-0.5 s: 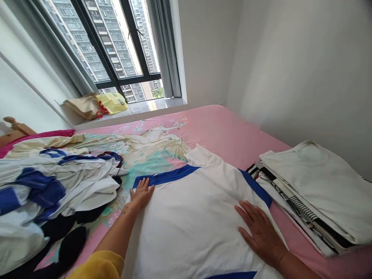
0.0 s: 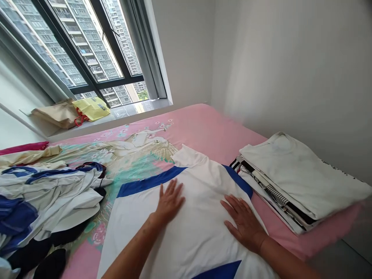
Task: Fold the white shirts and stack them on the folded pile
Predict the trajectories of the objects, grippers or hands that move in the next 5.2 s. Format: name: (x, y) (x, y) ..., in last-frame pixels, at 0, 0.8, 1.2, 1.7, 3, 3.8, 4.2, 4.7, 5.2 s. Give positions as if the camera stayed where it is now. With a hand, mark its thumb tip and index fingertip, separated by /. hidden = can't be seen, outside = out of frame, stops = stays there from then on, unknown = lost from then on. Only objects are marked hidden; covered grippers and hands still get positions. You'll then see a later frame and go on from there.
white T-shirt with blue side panels: (189, 221) (189, 221) (189, 221) (189, 221) (189, 221) (188, 239) (191, 242) (189, 244) (184, 252)
left hand: (177, 192)/(176, 181) (199, 232)/(192, 211) (182, 246)/(176, 224) (186, 254)/(177, 228) outside outside outside outside outside
right hand: (227, 220)/(221, 202) (221, 216)/(218, 200) (201, 179)/(203, 169) (191, 217)/(191, 197) (254, 234)/(251, 214) outside outside outside outside

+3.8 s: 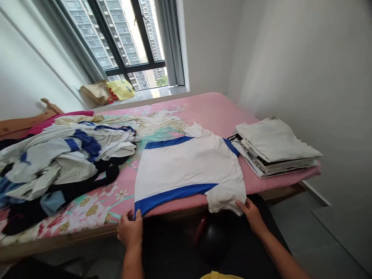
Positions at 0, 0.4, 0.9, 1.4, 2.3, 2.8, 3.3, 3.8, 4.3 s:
white T-shirt with blue side panels: (187, 165) (189, 166) (188, 165) (185, 164) (184, 153) (182, 152) (183, 150) stops
left hand: (138, 209)/(131, 210) (140, 210)/(139, 218) (140, 210)/(137, 215) (136, 207)/(133, 201) (139, 177)/(138, 177) (145, 177)/(137, 183) (142, 174)/(138, 182) (143, 177)/(140, 180) (144, 178)/(140, 181)
right hand: (236, 200)/(236, 196) (241, 204)/(236, 201) (239, 203)/(233, 204) (243, 188)/(238, 192) (227, 158)/(230, 155) (230, 165)/(229, 157) (233, 163)/(230, 156) (235, 161)/(231, 156) (240, 159)/(234, 151)

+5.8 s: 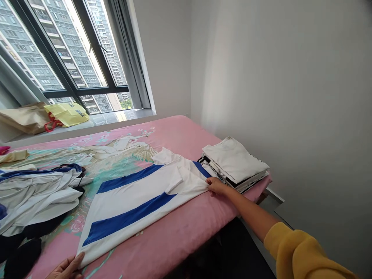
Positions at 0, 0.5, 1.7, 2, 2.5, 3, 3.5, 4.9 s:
right hand: (208, 190)/(205, 187) (204, 187)/(204, 185) (204, 184)/(206, 187) (203, 191)/(204, 187) (206, 189)/(205, 185) (207, 182)/(207, 181) (173, 223)/(172, 204) (212, 193)/(209, 186)

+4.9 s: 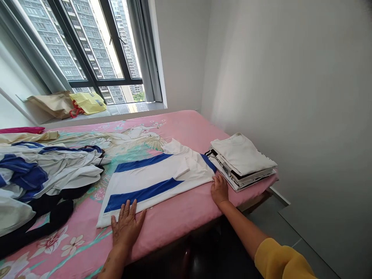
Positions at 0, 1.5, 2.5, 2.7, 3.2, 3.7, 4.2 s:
left hand: (142, 211)/(135, 200) (120, 215)/(115, 208) (155, 207)/(152, 193) (155, 199)/(153, 190) (182, 175)/(183, 169) (181, 168)/(180, 162) (181, 178)/(178, 171)
right hand: (216, 182)/(213, 177) (206, 188)/(207, 179) (208, 184)/(209, 175) (209, 183)/(209, 175) (210, 181)/(210, 174) stops

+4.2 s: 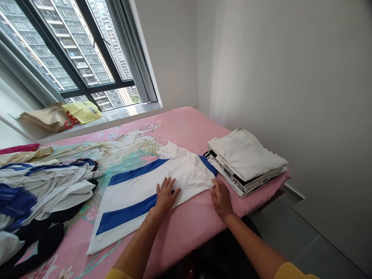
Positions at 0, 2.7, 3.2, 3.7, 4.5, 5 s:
white T-shirt with blue side panels: (157, 184) (158, 191) stops
left hand: (177, 189)/(174, 180) (98, 248)/(90, 257) (98, 249)/(91, 255) (150, 232)/(143, 215) (123, 238)/(113, 227) unknown
right hand: (213, 189)/(212, 180) (207, 184)/(210, 184) (209, 183)/(212, 182) (183, 221)/(181, 203) (180, 202)/(178, 192) (156, 182)/(150, 175)

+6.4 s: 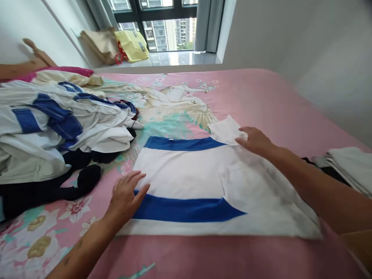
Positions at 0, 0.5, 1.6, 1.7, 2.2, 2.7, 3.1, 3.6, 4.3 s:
white T-shirt with blue side panels: (212, 180) (205, 179) (204, 204) (201, 201) (204, 201) (203, 197) (203, 198) (204, 197) (200, 195)
left hand: (148, 184)/(147, 175) (154, 140)/(161, 135) (132, 183)/(138, 183) (132, 192)/(139, 192) (132, 168)/(138, 163) (135, 172)/(141, 167) (134, 179)/(141, 175) (139, 181)/(146, 176) (144, 180)/(147, 174)
right hand: (236, 139)/(239, 131) (225, 131)/(220, 119) (282, 182)/(271, 175) (280, 197)/(269, 189) (270, 173)/(270, 172) (275, 191)/(266, 188) (278, 194)/(273, 194) (248, 193)/(238, 187) (269, 164)/(265, 161)

